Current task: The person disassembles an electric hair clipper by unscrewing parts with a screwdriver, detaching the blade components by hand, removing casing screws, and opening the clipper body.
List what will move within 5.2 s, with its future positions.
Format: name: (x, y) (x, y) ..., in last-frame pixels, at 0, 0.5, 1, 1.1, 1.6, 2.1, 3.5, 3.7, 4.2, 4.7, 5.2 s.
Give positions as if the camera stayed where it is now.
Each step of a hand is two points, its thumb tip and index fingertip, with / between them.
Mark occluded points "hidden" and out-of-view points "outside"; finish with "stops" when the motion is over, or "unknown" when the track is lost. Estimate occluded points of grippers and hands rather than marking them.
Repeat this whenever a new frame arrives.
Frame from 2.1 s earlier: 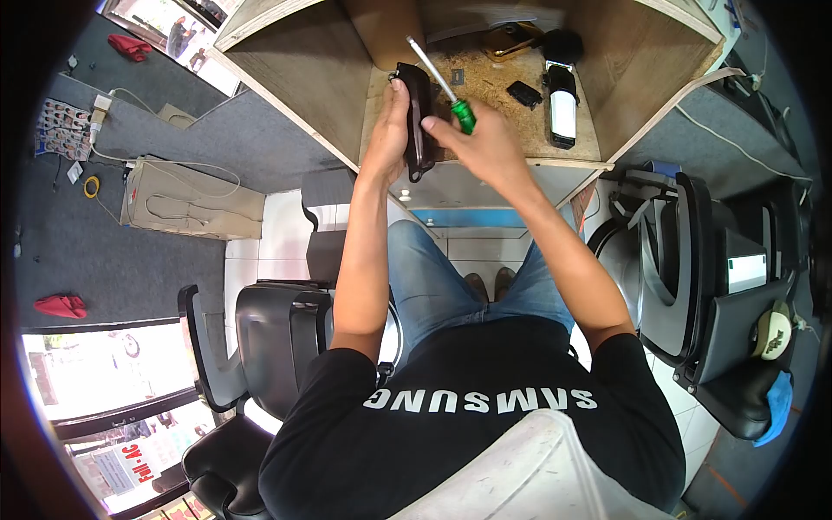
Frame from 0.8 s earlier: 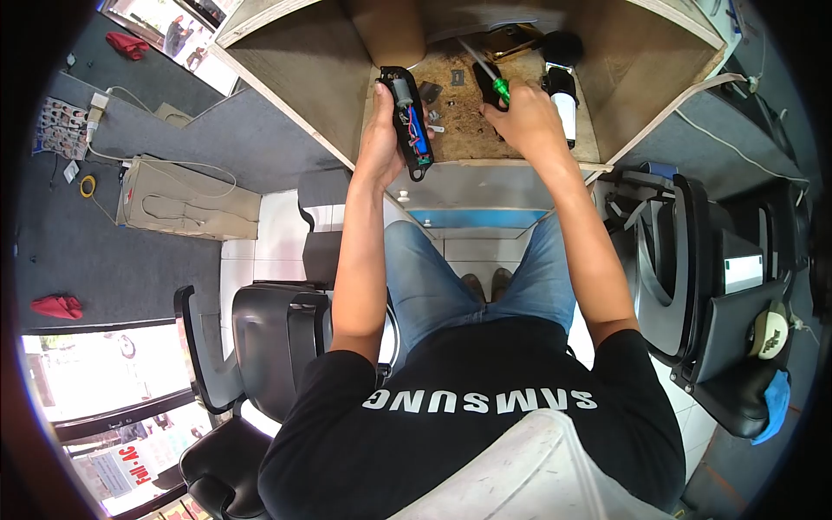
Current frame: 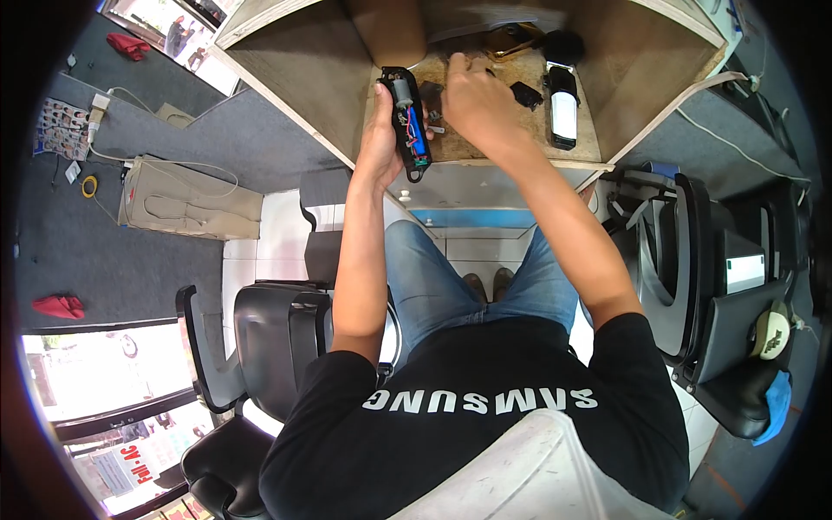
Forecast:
green-handled screwdriver: (464, 82) (444, 85) stops
small black plastic motor cover: (525, 94) (519, 87) (513, 81) (502, 69) (415, 94) (419, 97) (416, 91) (417, 101) (380, 93) (407, 93) (410, 96)
left hand: (374, 84)/(419, 97) (375, 84)/(420, 98) (381, 83)/(423, 103) (381, 83)/(423, 104) (387, 86)/(429, 107) (386, 84)/(429, 112) (405, 93)/(430, 108) (416, 105)/(429, 115) (369, 87)/(399, 99) (405, 93)/(415, 95) (405, 99)/(425, 113)
right hand: (456, 94)/(462, 63) (486, 70)/(486, 57) (513, 89)/(522, 74) (500, 79)/(509, 63) (421, 99)/(427, 81) (433, 95)/(427, 72) (421, 103)/(425, 74) (432, 97)/(436, 78) (487, 105)/(483, 98) (459, 126)/(466, 122) (457, 125)/(463, 120)

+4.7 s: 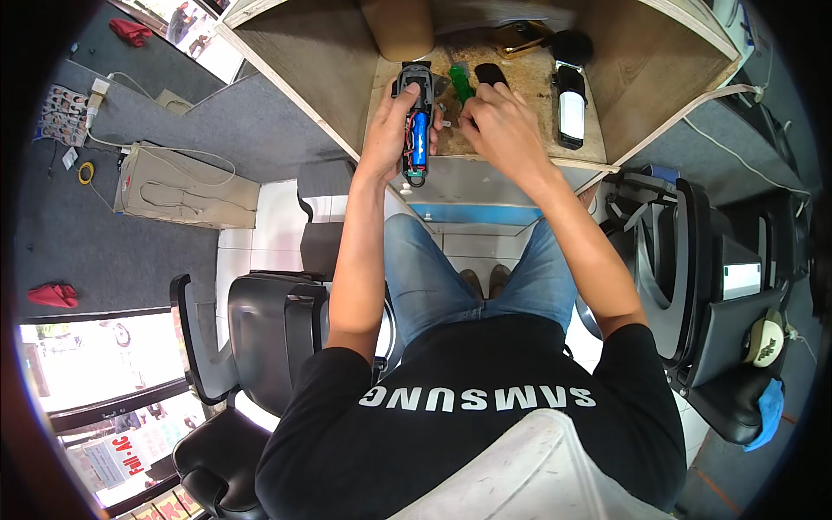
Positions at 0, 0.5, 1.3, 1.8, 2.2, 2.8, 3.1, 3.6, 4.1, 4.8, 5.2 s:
left hand: (413, 84)/(423, 87) (414, 90)/(433, 105) (416, 89)/(435, 103) (416, 89)/(434, 104) (422, 91)/(430, 94) (420, 92)/(430, 91) (420, 92)/(430, 89) (428, 90)/(430, 88) stops
right hand: (466, 120)/(474, 117) (464, 119)/(470, 115) (436, 93)/(438, 85) (437, 97)/(445, 91) (443, 96)/(448, 91) (453, 84)/(447, 73) (453, 80)/(446, 70) (446, 93)/(442, 82) (445, 96)/(445, 87) (447, 94)/(450, 87) (450, 92)/(452, 84)

